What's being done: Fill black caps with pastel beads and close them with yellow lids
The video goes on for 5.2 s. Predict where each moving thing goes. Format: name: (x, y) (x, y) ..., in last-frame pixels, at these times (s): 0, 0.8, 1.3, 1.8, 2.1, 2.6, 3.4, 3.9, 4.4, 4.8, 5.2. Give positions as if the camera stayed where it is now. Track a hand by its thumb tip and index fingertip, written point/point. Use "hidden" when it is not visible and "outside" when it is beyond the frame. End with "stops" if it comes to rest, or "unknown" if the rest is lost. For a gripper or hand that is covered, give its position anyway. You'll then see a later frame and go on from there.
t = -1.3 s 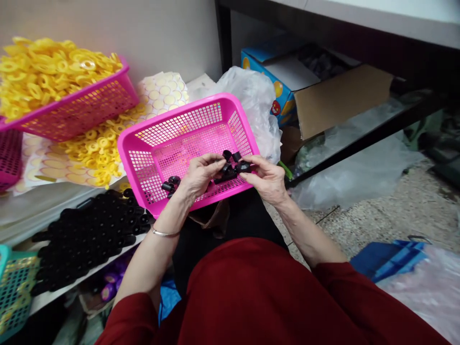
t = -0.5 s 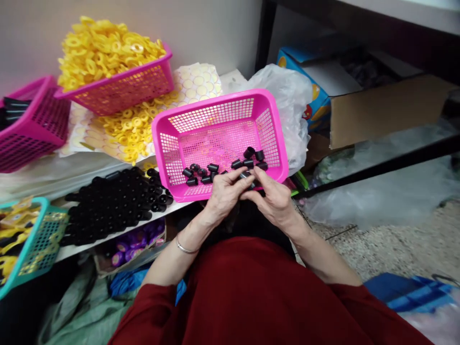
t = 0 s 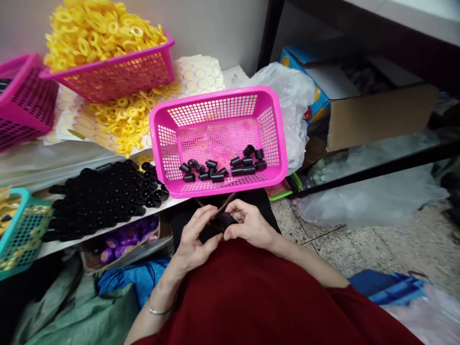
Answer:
black plastic cap: (221, 220) (172, 202) (170, 195) hidden hidden hidden hidden hidden hidden hidden hidden
black plastic cap: hidden hidden (247, 158) (281, 161) (290, 176) (279, 177) (271, 167) (245, 156) (246, 171) (238, 180) (215, 194)
small black cylinder insert: hidden hidden hidden hidden hidden (243, 168) (233, 174) (226, 174) (228, 177) (228, 182) hidden
left hand: (221, 232)/(221, 212) (180, 200)/(176, 200) (178, 199)/(165, 199) (230, 174)/(229, 177) (237, 171)/(235, 165) (249, 178)/(245, 164) (244, 187)/(234, 167) (237, 185)/(228, 167) (237, 185)/(235, 168) (241, 188)/(242, 173) (229, 195)/(225, 183)
right hand: (218, 236)/(226, 218) (250, 170)/(245, 169) (247, 159)/(250, 156) (286, 162)/(280, 157) (292, 179)/(292, 172) (276, 183)/(279, 173) (266, 174)/(269, 163) (248, 160)/(243, 159) (244, 177)/(238, 171) (243, 181)/(234, 178) (223, 212)/(213, 193)

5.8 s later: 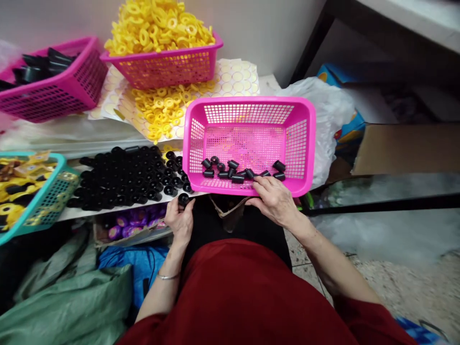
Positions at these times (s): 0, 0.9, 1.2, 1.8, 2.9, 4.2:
black plastic cap: (183, 200) (184, 185) stops
black plastic cap: (279, 167) (273, 165) (305, 156) (318, 179) (286, 188) (201, 201)
left hand: (192, 198)/(184, 197) (192, 190)/(181, 189) (201, 193)/(195, 188) (261, 183)/(262, 180) (275, 173)/(260, 174) (206, 204)/(199, 199)
right hand: (251, 195)/(250, 186) (271, 171)/(267, 162) (295, 162)/(303, 149) (320, 182)/(315, 173) (274, 195)/(282, 183) (244, 217)/(247, 216)

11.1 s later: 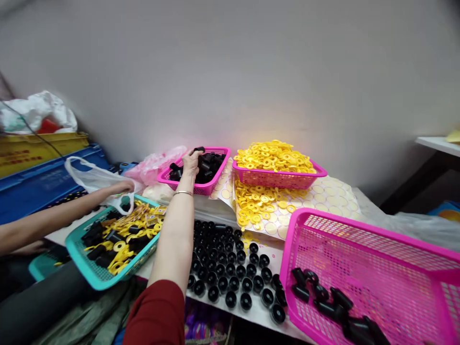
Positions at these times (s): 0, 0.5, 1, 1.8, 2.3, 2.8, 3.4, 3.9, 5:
handful of black caps: (197, 153) (176, 157) (217, 170) hidden hidden hidden hidden hidden hidden
small black cylinder insert: hidden hidden hidden hidden hidden (368, 298) (405, 330) hidden outside
left hand: (208, 151)/(207, 156) (171, 142)/(181, 151) (210, 155)/(221, 158) (350, 267)/(339, 244) (362, 304)/(352, 297) (387, 294)/(368, 300) (404, 317)/(389, 309) unknown

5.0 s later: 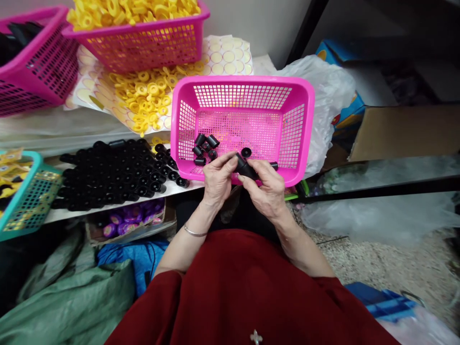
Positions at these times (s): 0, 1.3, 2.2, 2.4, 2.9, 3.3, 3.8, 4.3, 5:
black plastic cap: (247, 170) (173, 184) (176, 181) stops
black plastic cap: hidden hidden (255, 150) (258, 154) (274, 151) (281, 157) (290, 168) (266, 174) (171, 198)
small black cylinder insert: hidden hidden hidden hidden (225, 152) (244, 161) (263, 174) hidden hidden
left hand: (238, 157)/(234, 153) (184, 181)/(164, 178) (215, 158)/(211, 159) (218, 154)/(211, 154) (225, 152)/(223, 146) (244, 156)/(240, 150) (273, 185)/(267, 168) (270, 185)/(263, 163) (181, 194)/(171, 190)
right hand: (241, 176)/(241, 161) (244, 162)/(236, 155) (257, 160)/(261, 151) (257, 163)/(258, 153) (271, 162)/(272, 140) (283, 159)/(280, 152) (285, 174)/(292, 158) (265, 182)/(271, 165) (240, 175)/(236, 173)

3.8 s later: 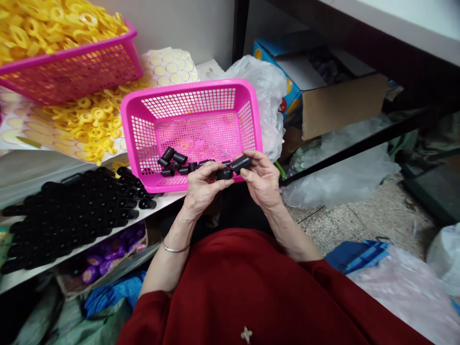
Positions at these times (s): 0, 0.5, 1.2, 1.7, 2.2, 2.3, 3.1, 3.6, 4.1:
black plastic cap: (241, 164) (226, 174) (146, 221) (145, 207) (143, 206) stops
black plastic cap: hidden hidden hidden (196, 171) (180, 199) (175, 220) (182, 224) (172, 229) (258, 205)
thin white strand: hidden hidden hidden hidden hidden hidden hidden (143, 221) (162, 218)
left hand: (234, 182)/(226, 168) (232, 183)/(223, 164) (155, 215)/(144, 213) (150, 207)/(142, 204) (149, 206)/(137, 204) (149, 207)/(135, 205) (121, 207)/(124, 198) (161, 229)/(166, 225) (163, 233)/(169, 234)
right hand: (239, 170)/(244, 153) (228, 181)/(230, 164) (205, 180)/(203, 179) (204, 173)/(200, 171) (182, 205)/(172, 189) (174, 227)/(166, 215) (175, 236)/(175, 227) (178, 235)/(167, 240) (248, 213)/(249, 212)

